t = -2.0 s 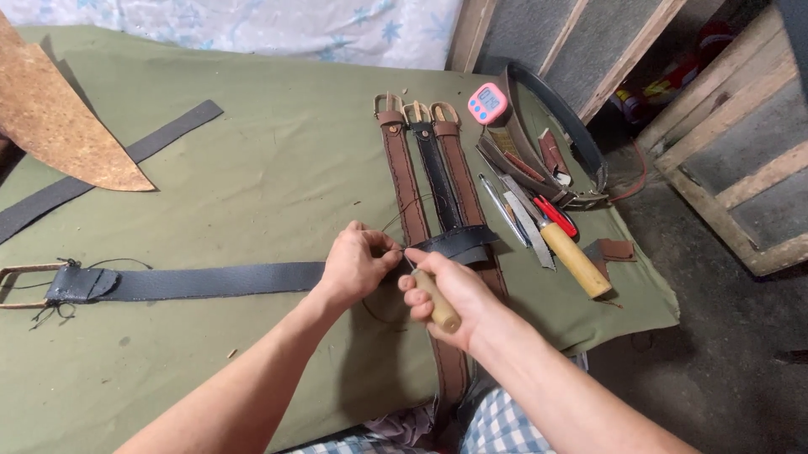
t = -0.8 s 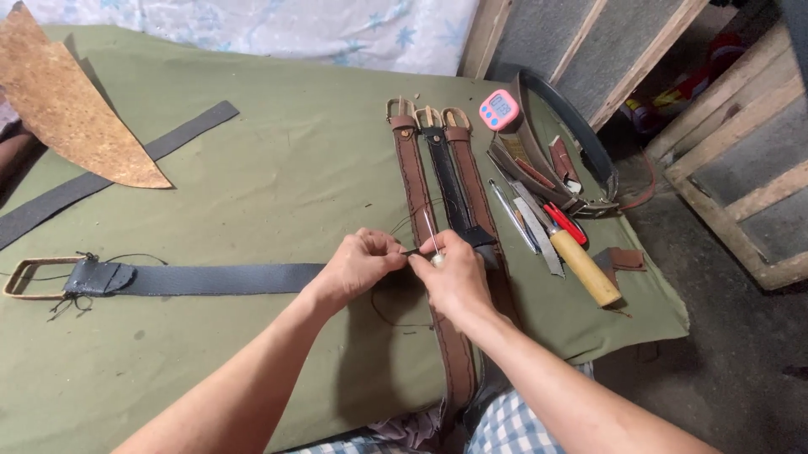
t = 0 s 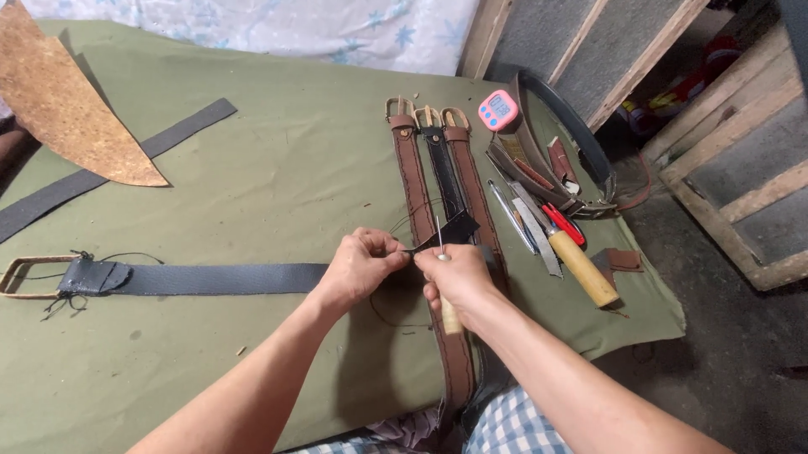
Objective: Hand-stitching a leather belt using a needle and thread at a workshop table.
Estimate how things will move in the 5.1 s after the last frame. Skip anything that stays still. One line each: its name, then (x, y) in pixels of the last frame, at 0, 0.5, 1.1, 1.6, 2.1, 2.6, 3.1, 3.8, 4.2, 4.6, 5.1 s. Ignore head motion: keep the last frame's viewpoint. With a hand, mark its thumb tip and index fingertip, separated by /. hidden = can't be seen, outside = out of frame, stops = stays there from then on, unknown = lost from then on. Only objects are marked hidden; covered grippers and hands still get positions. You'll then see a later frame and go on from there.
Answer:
slim awl with pale wooden handle: (446, 272) (442, 272) (444, 276) (447, 281) (458, 279) (531, 245) (522, 242) stops
right hand: (418, 260)/(421, 261) (411, 256)/(417, 259) (411, 255)/(422, 260) (416, 269)/(423, 271) (429, 264)/(431, 262) (522, 255)/(522, 235) (420, 270)/(428, 262) (429, 262)/(421, 253) (428, 253)/(423, 251) stops

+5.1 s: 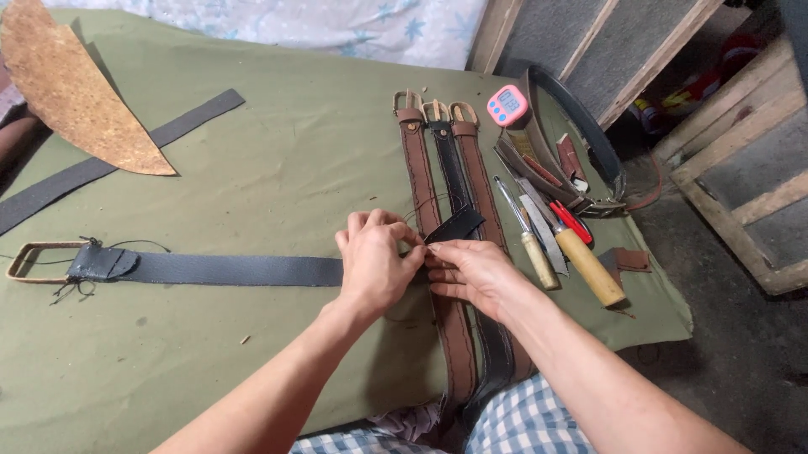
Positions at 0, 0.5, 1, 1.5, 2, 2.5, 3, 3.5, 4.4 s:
brown stitching thread with needle: (424, 248) (427, 248) (427, 248) (418, 240) (423, 249) (479, 267) (495, 263) (417, 242) (374, 231)
left hand: (420, 253)/(417, 250) (421, 256)/(420, 249) (419, 245)/(413, 248) (417, 247)/(417, 246) (419, 263)/(416, 251) (418, 258)/(413, 255) (408, 251)/(406, 256) (411, 252)/(410, 255) (348, 240)/(354, 235)
right hand: (430, 247)/(427, 248) (430, 247)/(428, 249) (437, 255)/(434, 256) (428, 245)/(420, 236) (438, 247)/(435, 249) (537, 276)/(544, 288) (563, 251)/(559, 253) (432, 247)/(425, 242) (441, 244)/(436, 245)

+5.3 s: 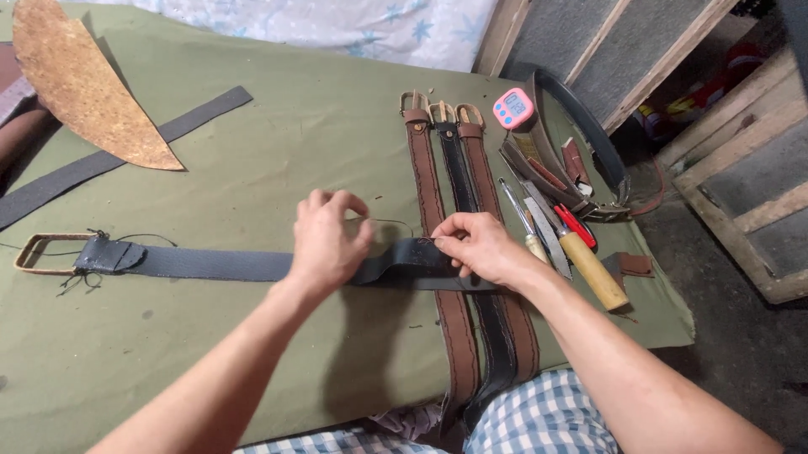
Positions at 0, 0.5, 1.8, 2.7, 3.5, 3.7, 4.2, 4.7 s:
brown stitching thread with needle: (389, 223) (421, 238) (424, 245) (420, 246) (425, 245) (423, 245) (415, 244) (421, 254)
left hand: (366, 225)/(362, 216) (424, 244)/(412, 249) (412, 247)/(413, 248) (409, 255)/(409, 255) (417, 246)/(419, 252) (412, 248)/(414, 253) (404, 244)/(412, 244) (416, 259)/(418, 257)
right hand: (442, 244)/(437, 242) (442, 243)/(435, 240) (443, 249)/(438, 248) (436, 249)/(434, 250) (439, 254)/(436, 251) (446, 257)/(446, 253) (460, 250)/(469, 247) (491, 249)/(495, 242)

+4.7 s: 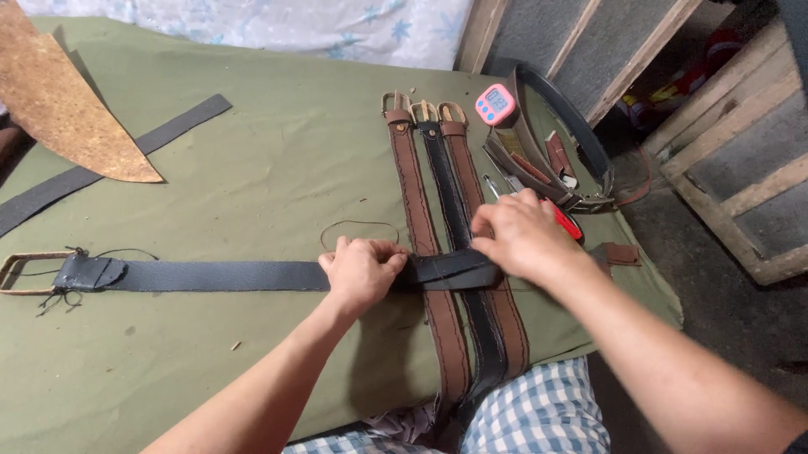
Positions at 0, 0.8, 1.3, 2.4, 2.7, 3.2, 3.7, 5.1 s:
dark grey leather belt with large buckle: (307, 276) (314, 276) (317, 278) (328, 272) (321, 269) (315, 275) (314, 279) (310, 273)
brown stitching thread with needle: (407, 255) (415, 255) (416, 258) (430, 258) (426, 257) (416, 259) (419, 260) (416, 251)
left hand: (402, 260)/(404, 258) (404, 262)/(403, 256) (410, 266)/(410, 259) (421, 258)/(414, 258) (417, 255)/(411, 259) stops
right hand: (476, 246)/(480, 238) (422, 262)/(421, 258) (425, 260)/(424, 265) (439, 268)/(438, 272) (435, 273)/(436, 278) (427, 266)/(431, 287) (427, 265)/(429, 279) (426, 261)/(419, 257)

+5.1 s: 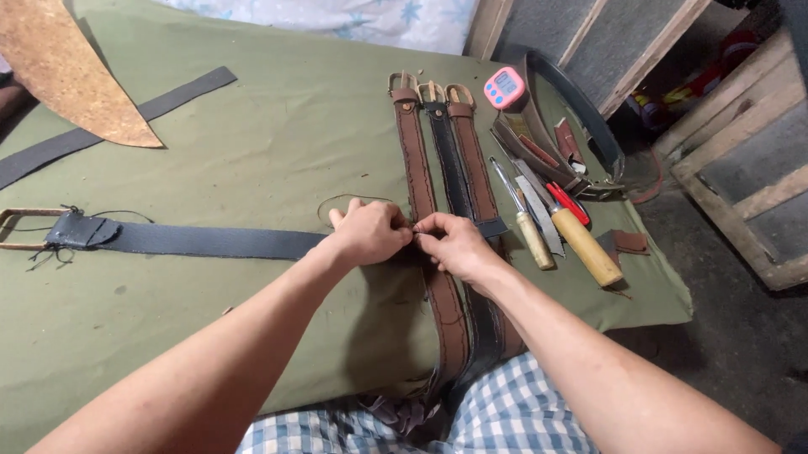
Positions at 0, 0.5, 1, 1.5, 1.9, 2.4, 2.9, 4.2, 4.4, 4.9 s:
right hand: (423, 240)/(416, 237) (419, 240)/(415, 238) (402, 228)/(416, 252) (414, 241)/(417, 253) (412, 233)/(414, 248) (413, 230)/(414, 245) (413, 218)/(415, 249) (425, 238)/(420, 233) stops

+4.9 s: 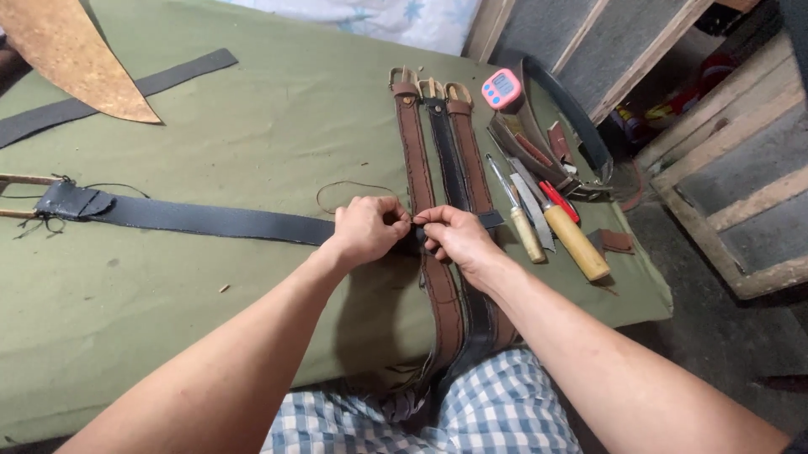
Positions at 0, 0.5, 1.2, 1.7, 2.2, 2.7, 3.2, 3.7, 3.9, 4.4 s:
right hand: (427, 229)/(417, 221) (429, 228)/(419, 221) (426, 226)/(418, 219) (426, 225)/(416, 219) (433, 224)/(423, 217) (439, 224)/(426, 217) (444, 231)/(439, 227) (462, 236)/(465, 230) (454, 226)/(461, 225) (494, 220)/(498, 219)

